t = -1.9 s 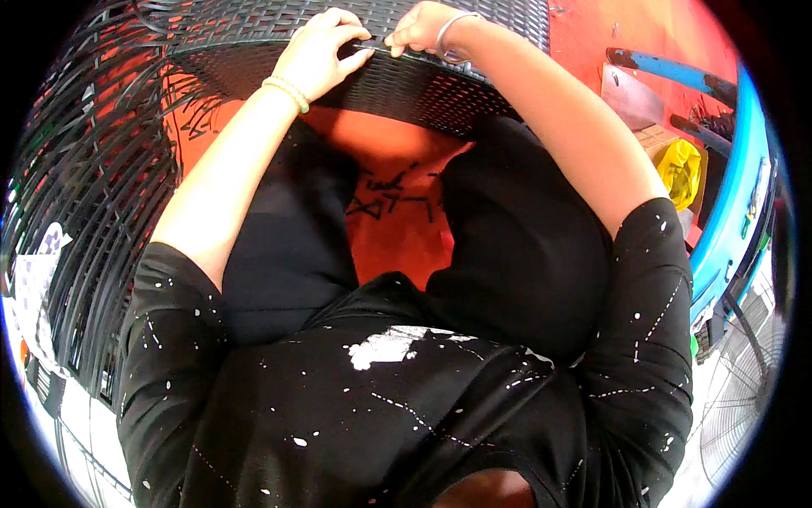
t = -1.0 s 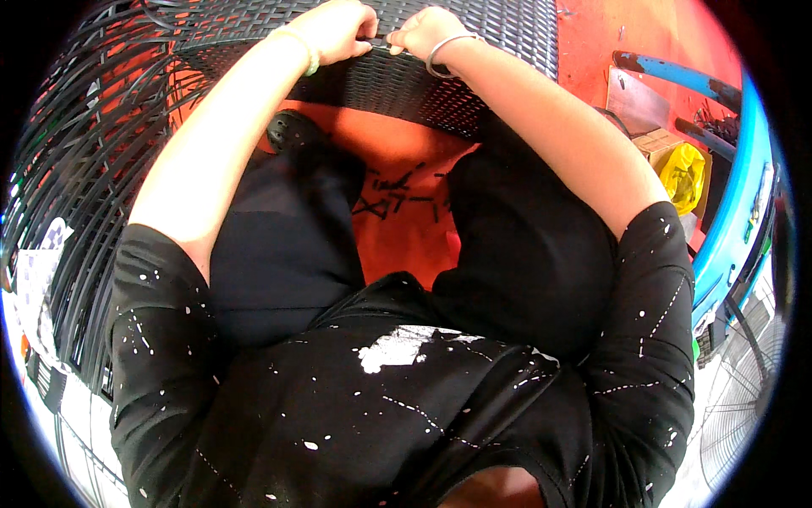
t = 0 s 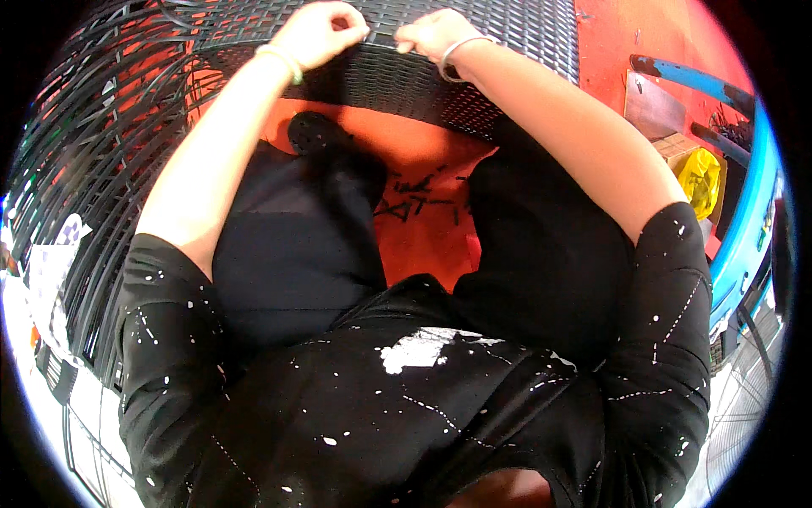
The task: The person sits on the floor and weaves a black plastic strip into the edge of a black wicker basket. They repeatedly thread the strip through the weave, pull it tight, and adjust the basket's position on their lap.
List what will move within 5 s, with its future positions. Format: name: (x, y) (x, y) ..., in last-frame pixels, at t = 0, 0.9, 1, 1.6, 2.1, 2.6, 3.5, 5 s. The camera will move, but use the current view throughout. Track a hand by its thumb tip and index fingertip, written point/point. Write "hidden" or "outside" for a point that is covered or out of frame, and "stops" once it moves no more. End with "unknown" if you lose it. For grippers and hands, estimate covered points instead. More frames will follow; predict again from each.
black wicker basket: (391, 53) (391, 54) (392, 54) (401, 58) (381, 45) (378, 49) (384, 52) (411, 27)
black plastic weaving strip: (381, 41) (381, 39) (382, 40) (368, 37) (330, 5) (339, 30) (334, 29) hidden
left hand: (361, 31)/(355, 30) (363, 44)/(359, 34) (365, 44)/(361, 35) (360, 42)/(355, 35) (310, 4)/(311, 7) (319, 29)/(312, 29) (326, 34)/(316, 31) (264, 15)/(268, 14)
right hand: (398, 35)/(399, 42) (398, 34)/(404, 37) (397, 41)/(402, 44) (373, 48)/(386, 52) (367, 0)/outside (354, 23)/(362, 35) (341, 35)/(352, 40) (480, 43)/(467, 14)

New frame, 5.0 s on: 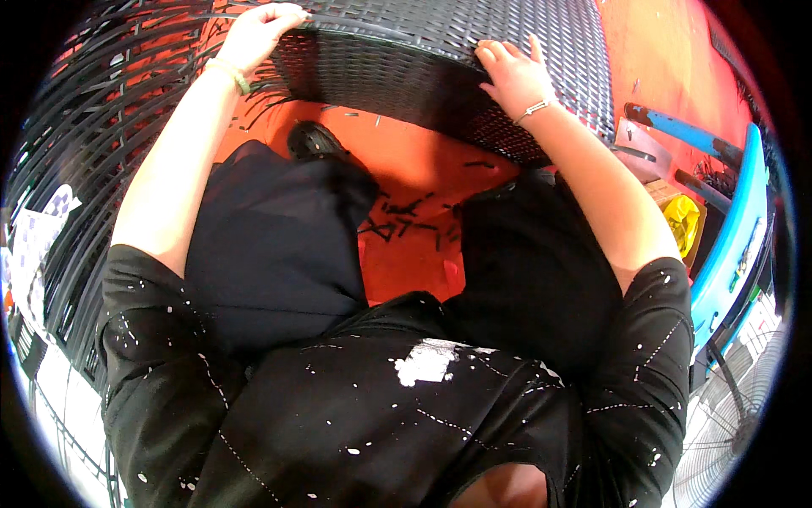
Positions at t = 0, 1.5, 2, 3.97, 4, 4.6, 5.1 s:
black wicker basket: (431, 57) (522, 106) (522, 103) (526, 105) (526, 105) (528, 112) (529, 121)
black plastic weaving strip: hidden (501, 114) (508, 117) (495, 111) (495, 110) (497, 114) (464, 83)
left hand: (295, 17)/(299, 17) (479, 108)/(475, 103) (492, 121)/(495, 108) (491, 118)/(489, 104) (490, 118)/(489, 105) (487, 121)/(489, 108) (448, 79)/(446, 75)
right hand: (491, 82)/(484, 53) (525, 110)/(531, 120) (523, 110)/(531, 116) (499, 114)/(507, 117) (499, 114)/(507, 117) (501, 115)/(512, 116) (474, 90)/(473, 102)

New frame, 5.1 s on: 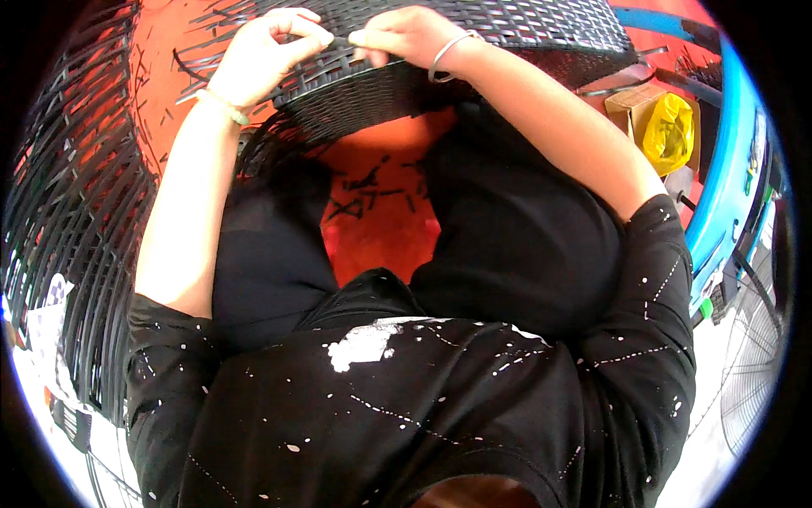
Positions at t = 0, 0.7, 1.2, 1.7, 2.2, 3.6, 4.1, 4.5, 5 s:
black wicker basket: (431, 48) (422, 40) (425, 39) (432, 44) (427, 47) (417, 34) (423, 38) (416, 42) (415, 40)
black plastic weaving strip: (341, 41) (370, 62) (368, 60) (365, 62) (358, 68) (328, 70) (329, 70) (295, 86) (284, 85)
left hand: (320, 44)/(321, 41) (353, 79)/(350, 61) (352, 78)/(348, 62) (355, 78)/(350, 62) (352, 77)/(347, 65) (326, 92)/(319, 72) (317, 79)/(316, 74) (285, 88)/(284, 87) (296, 83)/(273, 92)
right hand: (353, 42)/(362, 54) (385, 48)/(404, 51) (379, 50)/(395, 56) (372, 59)/(392, 58) (366, 62)/(383, 56) (326, 71)/(345, 73) (325, 66)/(346, 64) (324, 65)/(324, 56) (335, 54)/(335, 45)

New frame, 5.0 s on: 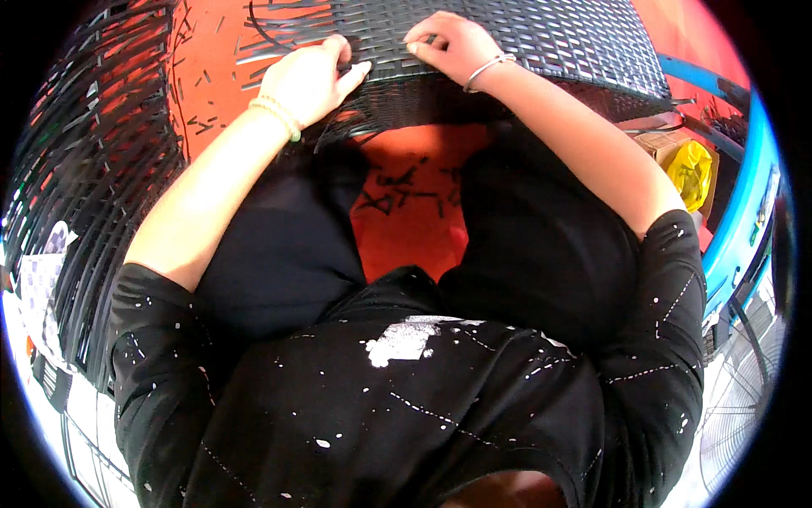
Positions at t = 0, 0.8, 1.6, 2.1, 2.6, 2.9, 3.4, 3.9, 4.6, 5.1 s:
black wicker basket: (488, 53) (518, 45) (482, 40) (475, 44) (479, 46) (477, 46) (478, 45) (478, 45) (481, 50) (515, 15)
black plastic weaving strip: (353, 66) (321, 68) (310, 55) (361, 60) (360, 68) (357, 74) (355, 71) (354, 70) (351, 71) (299, 108)
left hand: (367, 67)/(338, 71) (297, 60)/(274, 83) (287, 58)/(265, 88) (347, 59)/(345, 77) (339, 76)/(335, 84) (338, 80)/(332, 88) (335, 77)/(335, 85) (334, 78)/(334, 85) (335, 79)/(333, 87) (273, 122)/(266, 125)
right hand: (409, 47)/(409, 39) (407, 89)/(407, 36) (355, 62)/(340, 52) (377, 55)/(394, 62) (383, 62)/(401, 67) (378, 66)/(394, 74) (377, 62)/(392, 71) (372, 58)/(384, 69) (367, 68)/(381, 74) (406, 41)/(407, 27)

